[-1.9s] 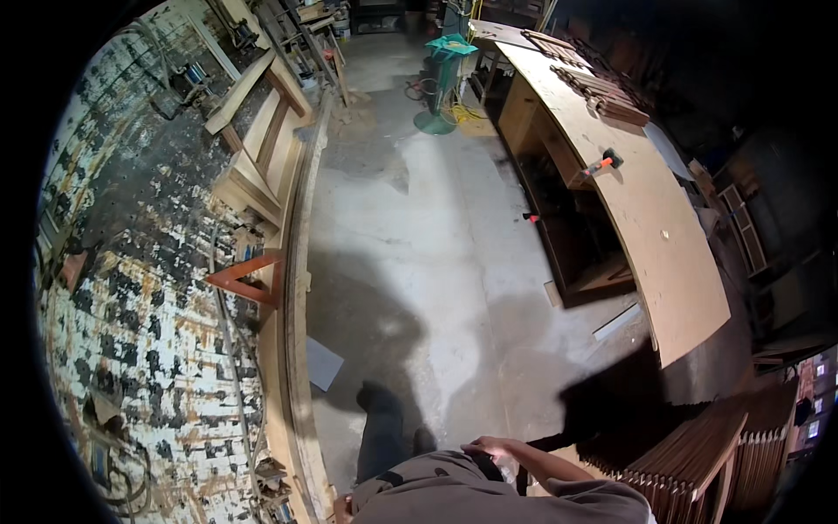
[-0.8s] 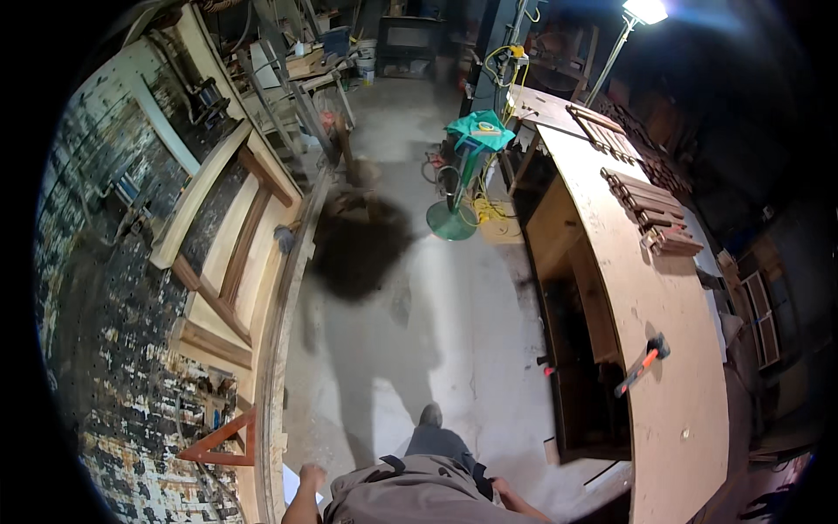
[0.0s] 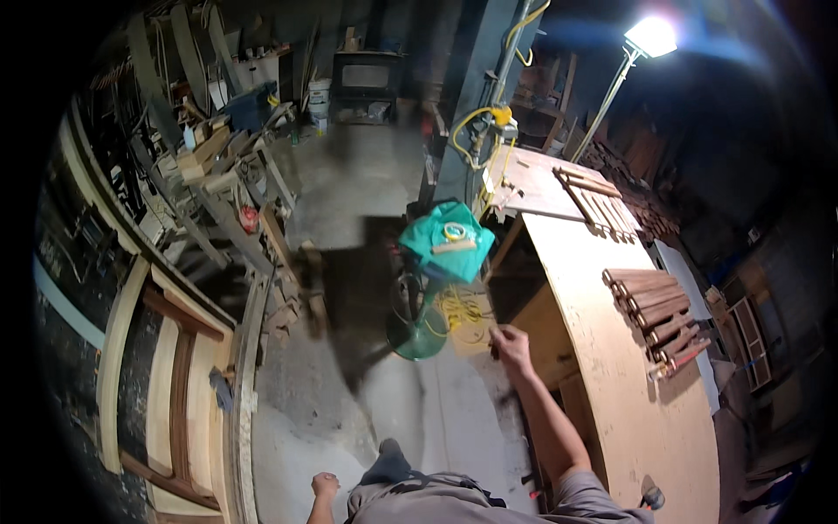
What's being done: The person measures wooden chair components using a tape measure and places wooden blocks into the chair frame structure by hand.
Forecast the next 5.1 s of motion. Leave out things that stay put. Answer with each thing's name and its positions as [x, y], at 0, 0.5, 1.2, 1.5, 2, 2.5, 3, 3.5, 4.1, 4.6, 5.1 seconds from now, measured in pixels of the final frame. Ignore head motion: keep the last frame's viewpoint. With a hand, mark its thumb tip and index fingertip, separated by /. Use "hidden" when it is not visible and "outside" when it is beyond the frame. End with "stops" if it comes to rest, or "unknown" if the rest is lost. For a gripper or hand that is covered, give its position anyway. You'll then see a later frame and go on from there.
green tape measure: hidden [512, 128] [421, 85] [322, 197] [309, 370] [288, 403] [269, 435] [221, 442] [157, 446] [164, 453] [165, 458]
left hand: [333, 476]/[335, 476] [320, 433]/[320, 433] [337, 396]/[338, 399] [321, 283]/[330, 280] [299, 365]/[308, 357] [286, 406]/[283, 409] [271, 439]/[273, 442] [283, 480]/[286, 483] [298, 469]/[297, 473] [318, 467]/[315, 472] [318, 467]/[314, 471]
right hand: [494, 328]/[492, 337] [489, 101]/[497, 105] [432, 91]/[432, 87] [359, 169]/[353, 172] [326, 356]/[294, 357] [294, 403]/[287, 399] [274, 435]/[265, 439] [223, 444]/[221, 442] [161, 450]/[155, 446] [168, 456]/[163, 455] [167, 459]/[163, 458]

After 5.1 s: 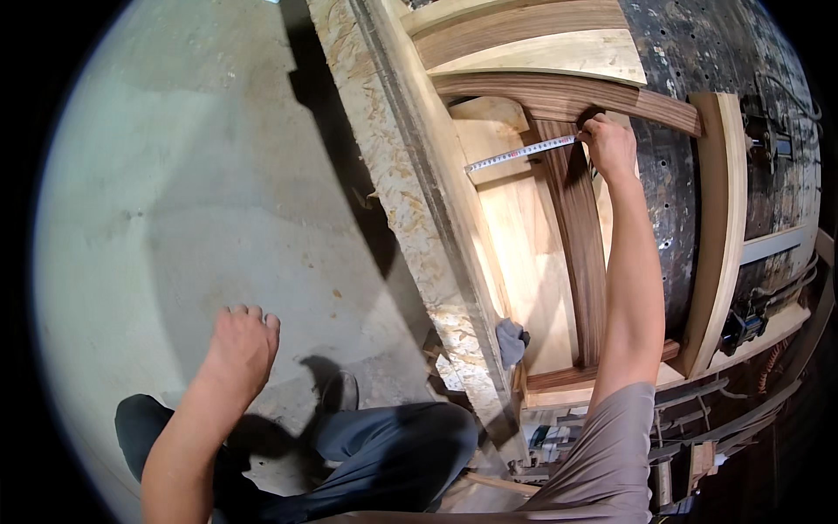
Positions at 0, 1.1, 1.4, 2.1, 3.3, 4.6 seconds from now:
left hand: [259, 349]/[259, 332] [254, 340]/[255, 326] [252, 345]/[250, 326] [252, 347]/[256, 314] [254, 343]/[256, 313] [264, 325]/[264, 321]

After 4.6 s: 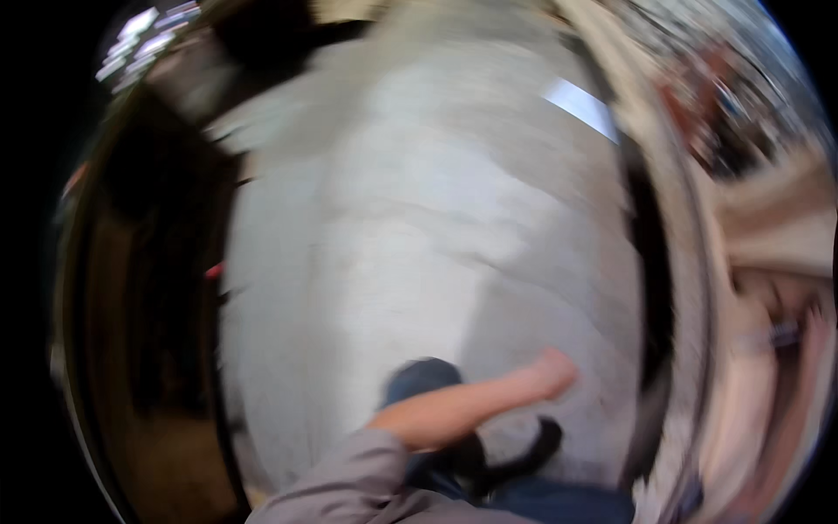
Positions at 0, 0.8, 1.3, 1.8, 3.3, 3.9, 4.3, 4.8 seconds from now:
green tape measure: hidden [801, 301] [801, 304] [800, 305] [796, 314] [789, 340] stops
right hand: [804, 298]/[805, 291] [800, 300]/[805, 298] [800, 302]/[804, 301] [798, 305]/[802, 302] [795, 313]/[800, 311] [770, 317]/[772, 284] stops

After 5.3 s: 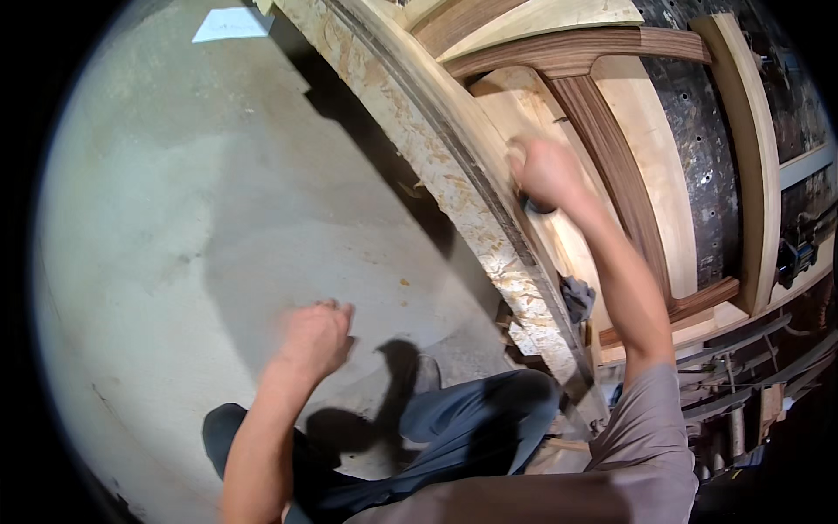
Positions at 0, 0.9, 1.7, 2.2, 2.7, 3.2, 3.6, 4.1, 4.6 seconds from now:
green tape measure: [537, 202] [374, 296] [326, 383] outside outside outside outside outside [746, 477]
left hand: [356, 343]/[348, 317] [352, 273]/[382, 283] [308, 368]/[326, 366] outside outside outside [470, 479]/[456, 472] [545, 444]/[534, 441] [477, 481]/[466, 478]
right hand: [514, 159]/[516, 149] [370, 333]/[371, 299] [343, 396]/[344, 377] outside outside outside outside [719, 518]/[712, 523] [752, 457]/[747, 459]

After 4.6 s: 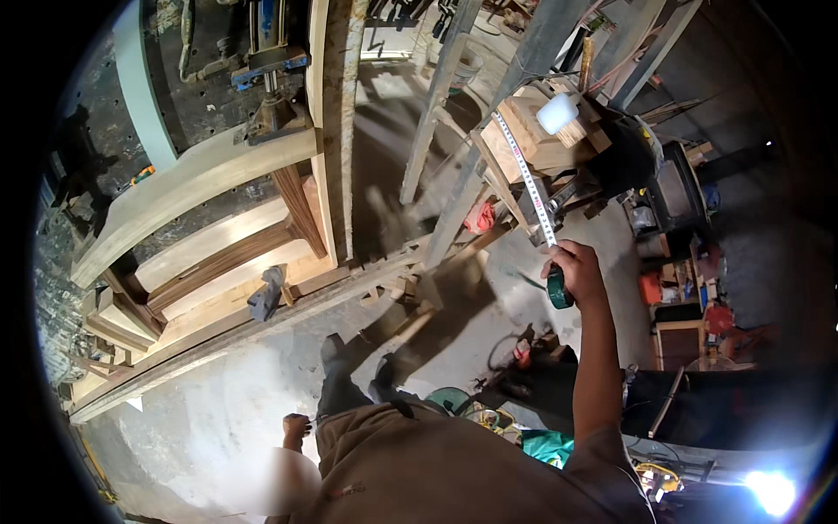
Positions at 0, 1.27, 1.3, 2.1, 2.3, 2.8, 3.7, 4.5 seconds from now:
green tape measure: [559, 286] [595, 281] [595, 281] [597, 281] [595, 275] [584, 285] [546, 336] [588, 223]
left hand: [307, 416]/[307, 416] [296, 388]/[297, 388] [295, 387]/[296, 387] [298, 387]/[299, 387] [292, 387]/[293, 387] [284, 392]/[284, 391] [487, 166]/[460, 105] [517, 164]/[501, 105]
right hand: [553, 247]/[546, 254] [578, 245]/[574, 256] [578, 245]/[574, 257] [580, 244]/[576, 255] [578, 240]/[576, 251] [567, 251]/[564, 264] [547, 304]/[548, 290] [568, 196]/[585, 182]

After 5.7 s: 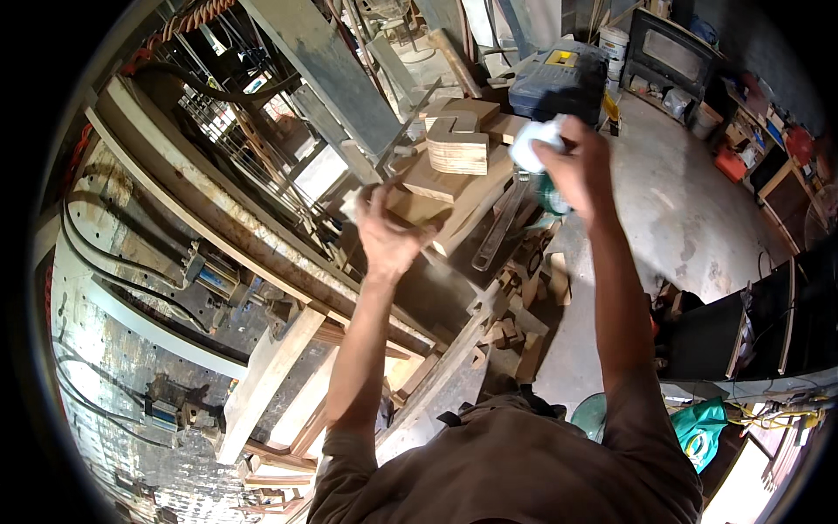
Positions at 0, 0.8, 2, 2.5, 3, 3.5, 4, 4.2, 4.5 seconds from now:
green tape measure: [554, 195] [587, 190] [444, 405] [394, 462] [371, 432] [369, 422] [427, 504] outside outside
long pale wooden block: [422, 207] [334, 316] [371, 463] [349, 492] [337, 445] [335, 434] [342, 439] hidden hidden
white glue bottle: [536, 144] [573, 154] hidden hidden hidden hidden hidden hidden hidden
left hand: [434, 221]/[396, 177] [280, 371]/[271, 348] [347, 487]/[359, 471] [339, 511]/[351, 502] [457, 510]/[460, 507] [463, 499]/[466, 497] outside/[434, 516] outside outside
right hand: [536, 140]/[545, 132] [573, 155]/[584, 149] [423, 409]/[396, 379] [375, 467]/[371, 454] [354, 431]/[355, 425] [350, 421]/[350, 408] [407, 494]/[409, 494] outside [462, 509]/[463, 508]

